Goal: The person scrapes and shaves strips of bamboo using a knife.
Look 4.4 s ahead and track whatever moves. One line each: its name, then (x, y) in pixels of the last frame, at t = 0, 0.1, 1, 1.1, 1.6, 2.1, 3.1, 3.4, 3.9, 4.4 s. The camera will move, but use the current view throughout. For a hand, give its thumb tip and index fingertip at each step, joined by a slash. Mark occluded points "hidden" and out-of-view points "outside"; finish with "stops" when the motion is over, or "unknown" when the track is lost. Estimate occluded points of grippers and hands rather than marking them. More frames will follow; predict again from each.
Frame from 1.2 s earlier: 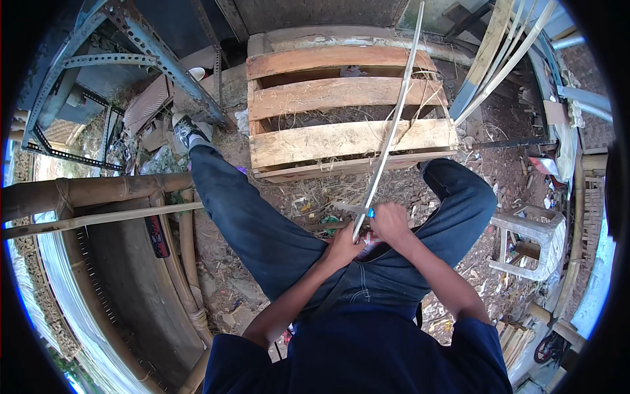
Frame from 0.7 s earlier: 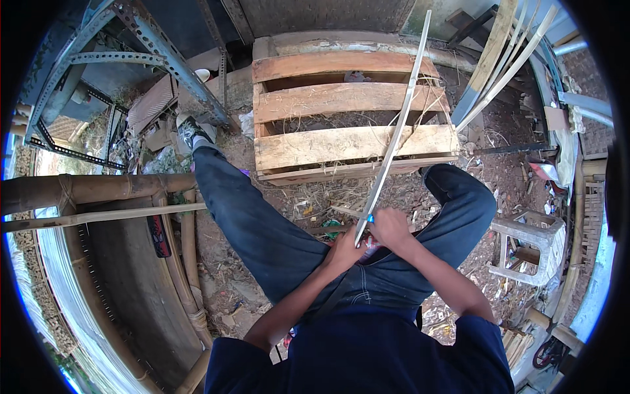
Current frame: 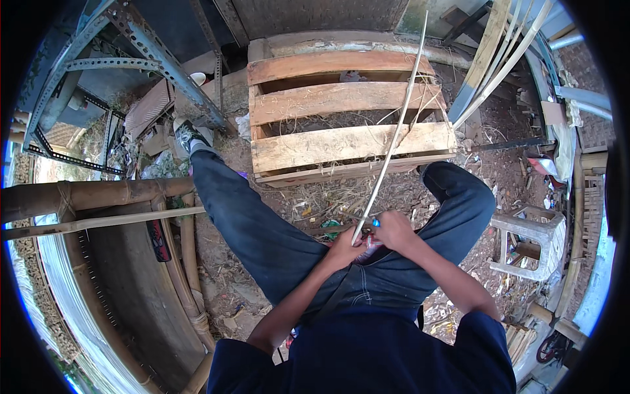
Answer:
long thin bamboo strip: (397, 134) (396, 132) (402, 135) (402, 136) (396, 136) (396, 144) (390, 160) (382, 149) (381, 163) (375, 157)
knife with blue handle: (372, 223) (365, 231) (367, 226) (394, 179) (386, 173) (378, 203) (407, 104) (395, 106) (417, 95) (419, 141)
left hand: (366, 245)/(358, 240) (365, 248)/(357, 242) (365, 246)/(360, 234) (365, 247)/(359, 237) (361, 248)/(354, 239) (361, 260)/(355, 250) (351, 294)/(341, 291) (347, 284)/(335, 284) (330, 306)/(317, 303) (337, 298)/(323, 297)
right hand: (377, 227)/(383, 227) (370, 236)/(375, 235) (377, 227)/(383, 228) (401, 185)/(407, 188) (395, 178)/(401, 180) (387, 203)/(396, 203) (421, 101)/(424, 103) (404, 112)/(407, 114) (424, 100)/(429, 104) (412, 146)/(418, 152)

